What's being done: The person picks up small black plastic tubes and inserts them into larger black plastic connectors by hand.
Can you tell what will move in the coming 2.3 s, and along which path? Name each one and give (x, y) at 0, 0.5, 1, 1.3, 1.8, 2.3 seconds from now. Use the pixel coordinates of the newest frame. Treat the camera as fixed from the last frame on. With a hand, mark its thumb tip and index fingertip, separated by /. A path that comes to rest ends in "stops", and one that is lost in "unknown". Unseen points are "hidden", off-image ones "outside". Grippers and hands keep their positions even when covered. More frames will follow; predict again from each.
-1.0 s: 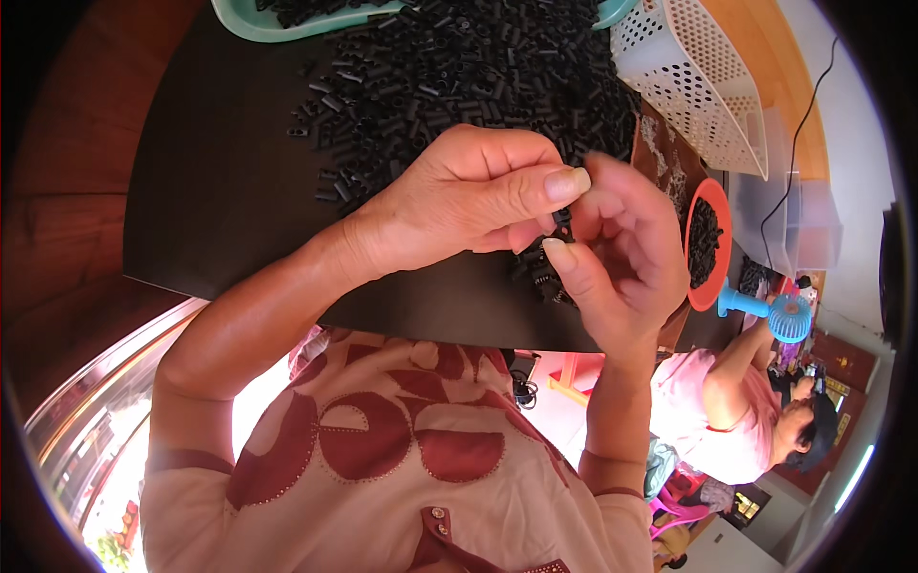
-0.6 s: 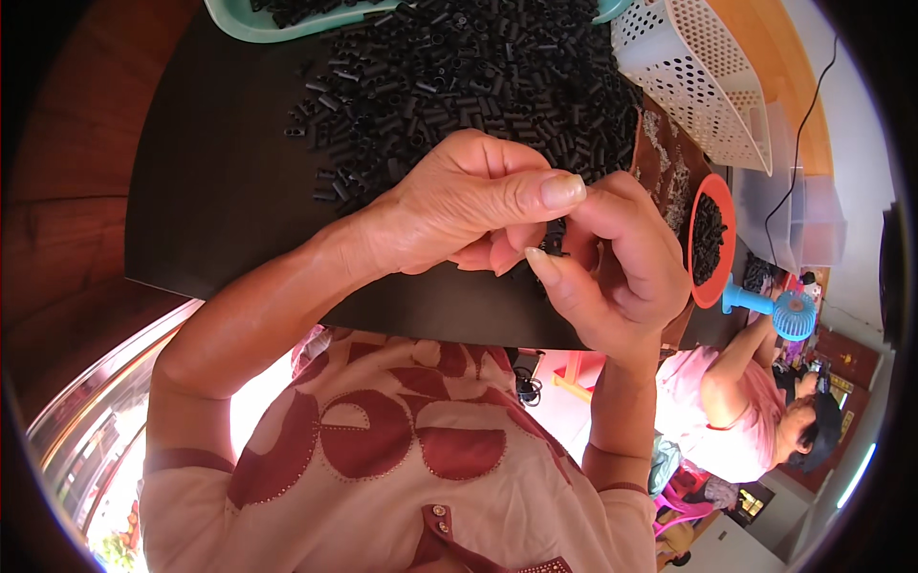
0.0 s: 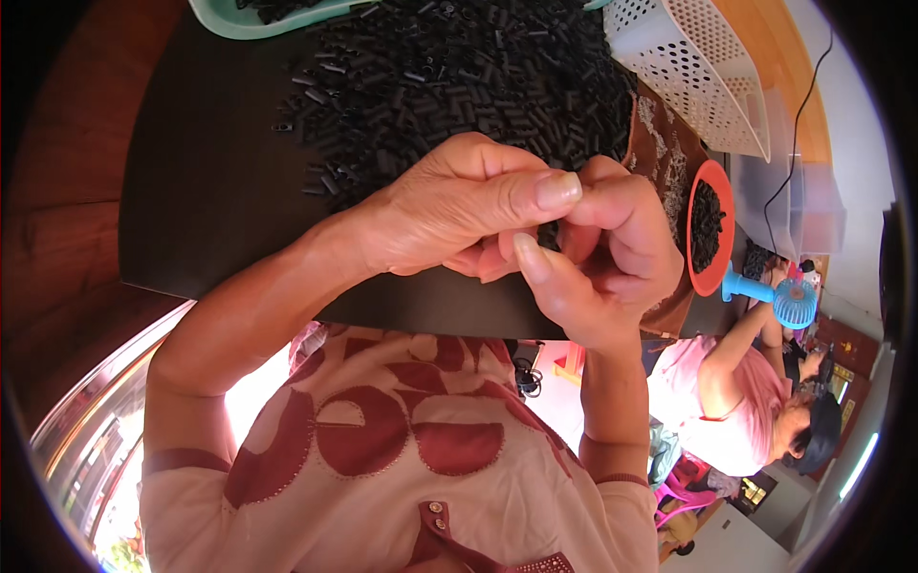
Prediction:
black plastic connector: (548, 233) (668, 216) hidden hidden hidden hidden
black plastic connector: hidden hidden hidden (511, 230) (497, 208) (560, 198)
left hand: (576, 170)/(547, 239) (537, 124)/(500, 211) (413, 16)/(453, 118) (380, 2)/(429, 102) (407, 3)/(449, 99) (559, 154)/(530, 211)
right hand: (514, 242)/(566, 217) (648, 224)/(666, 206) (659, 226)/(662, 209) (520, 240)/(521, 217) (500, 217)/(515, 205) (543, 205)/(568, 186)

